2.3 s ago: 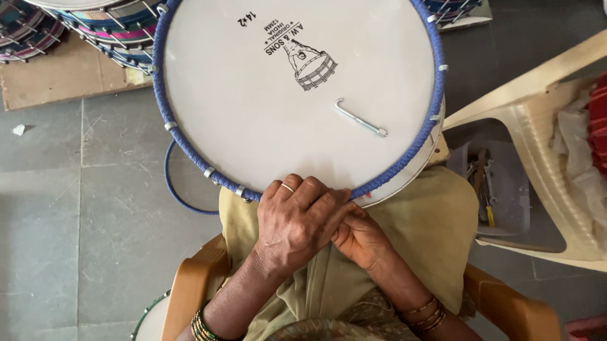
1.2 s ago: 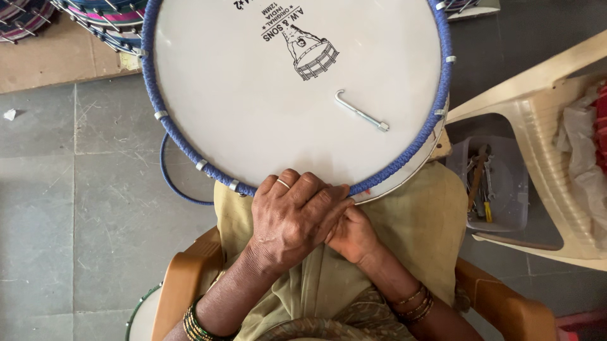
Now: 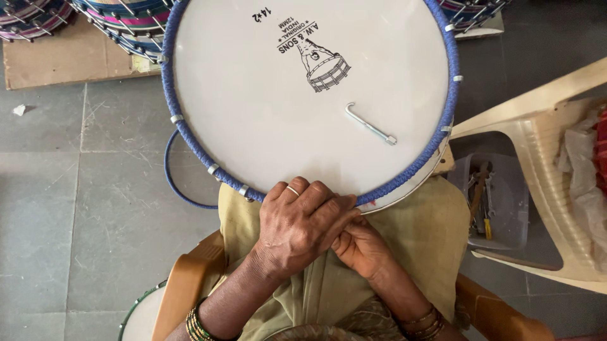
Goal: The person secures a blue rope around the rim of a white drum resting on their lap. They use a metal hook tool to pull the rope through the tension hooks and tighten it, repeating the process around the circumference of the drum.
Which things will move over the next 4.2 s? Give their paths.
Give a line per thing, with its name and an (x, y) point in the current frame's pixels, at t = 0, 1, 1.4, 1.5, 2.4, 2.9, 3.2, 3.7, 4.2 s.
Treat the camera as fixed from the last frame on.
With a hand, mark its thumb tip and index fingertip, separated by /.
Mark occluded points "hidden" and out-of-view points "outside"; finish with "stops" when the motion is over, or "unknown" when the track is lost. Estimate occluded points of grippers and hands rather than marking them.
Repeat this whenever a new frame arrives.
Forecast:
right hand: (344, 216)/(339, 208) (343, 211)/(332, 203) (352, 203)/(327, 202) (350, 201)/(326, 202) (344, 197)/(334, 209) (349, 203)/(331, 205) (349, 205)/(338, 209) (333, 224)/(339, 233) (355, 207)/(365, 215)

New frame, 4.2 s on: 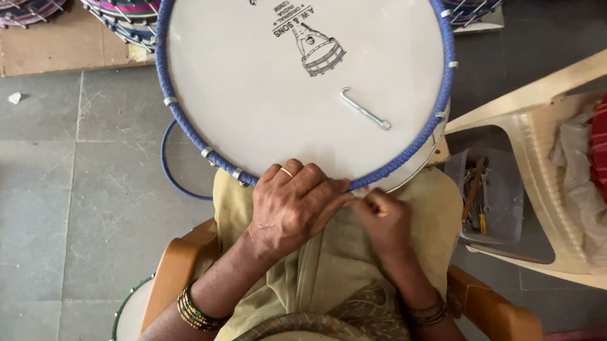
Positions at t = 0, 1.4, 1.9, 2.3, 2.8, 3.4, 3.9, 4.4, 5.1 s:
white drum with blue rope-wrapped rim: (304, 55) (307, 52) (306, 52) (307, 53) (309, 53) (313, 59) (311, 59) (307, 61) (305, 70)
left hand: (349, 194)/(340, 183) (346, 195)/(341, 182) (348, 197)/(342, 180) (350, 197)/(342, 181) (348, 196)/(341, 181) (348, 196)/(343, 182) (348, 196)/(340, 182) (345, 194)/(340, 179) (301, 167)/(314, 147)
right hand: (353, 197)/(363, 205) (348, 195)/(340, 198) (342, 192)/(333, 196) (342, 193)/(339, 201) (343, 193)/(340, 202) (341, 193)/(343, 204) (341, 191)/(339, 206) (342, 190)/(339, 200) (341, 188)/(328, 195)

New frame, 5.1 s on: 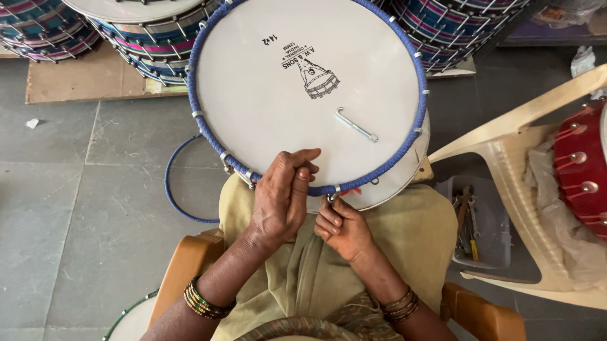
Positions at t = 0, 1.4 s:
metal hook bolt: (357, 126) (341, 126)
left hand: (304, 166)/(314, 149) (338, 121)/(342, 116)
right hand: (337, 197)/(326, 203) (348, 140)/(344, 137)

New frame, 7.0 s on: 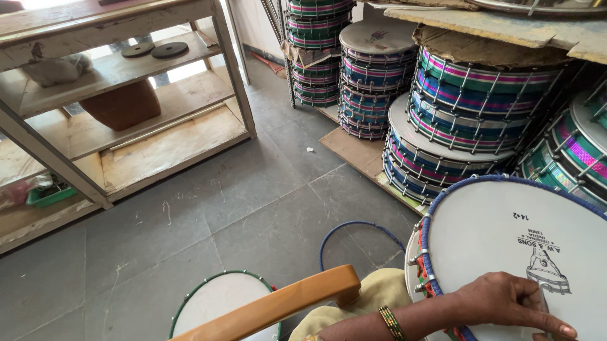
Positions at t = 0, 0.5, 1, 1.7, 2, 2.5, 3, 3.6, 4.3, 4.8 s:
white drum with blue rope-wrapped rim: (531, 270) (531, 270) (531, 270) (531, 270) (531, 270) (544, 287) (550, 285) (539, 270) (551, 270) (559, 267)
metal hook bolt: (544, 305) (552, 317) (545, 323) outside outside outside outside outside outside outside
left hand: (558, 330)/(525, 328) (556, 332)/(542, 323) (564, 334)/(557, 323) outside outside outside outside outside outside outside

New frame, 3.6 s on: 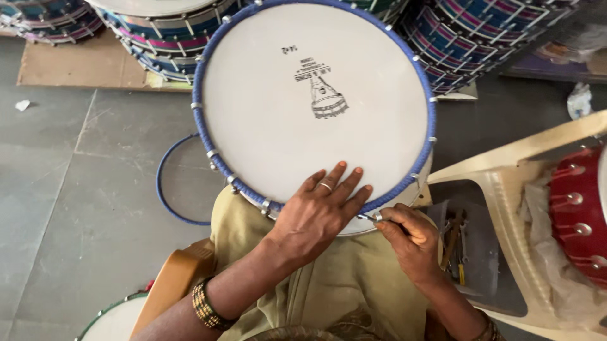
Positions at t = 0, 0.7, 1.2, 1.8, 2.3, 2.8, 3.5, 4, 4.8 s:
white drum with blue rope-wrapped rim: (314, 106) (320, 103) (324, 96) (325, 95) (326, 98) (330, 97) (335, 95) (332, 96) (331, 109)
metal hook bolt: (370, 217) (367, 213) (360, 209) (358, 209) (360, 211) (362, 210) (368, 209) (359, 208) (365, 205)
left hand: (341, 211)/(366, 184) (361, 223)/(361, 208) (361, 211)/(357, 193) (363, 212)/(357, 195) (362, 218)/(364, 202) (363, 214)/(367, 195) (369, 207)/(377, 187) (370, 208)/(365, 193) (377, 211)/(370, 201)
right hand: (378, 224)/(378, 217) (378, 214)/(372, 217) (363, 214)/(353, 220) (360, 215)/(351, 219) (368, 208)/(363, 221) (362, 207)/(358, 220) (361, 211)/(354, 219) (358, 214)/(355, 222) (355, 216)/(354, 223)

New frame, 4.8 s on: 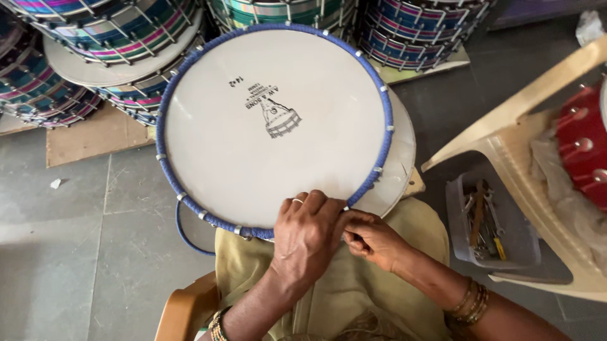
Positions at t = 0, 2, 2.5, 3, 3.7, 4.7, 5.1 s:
white drum with blue rope-wrapped rim: (274, 131) hidden hidden hidden (311, 116) (284, 99) (283, 101)
metal hook bolt: (345, 209) hidden hidden hidden (373, 183) (340, 188) (338, 190)

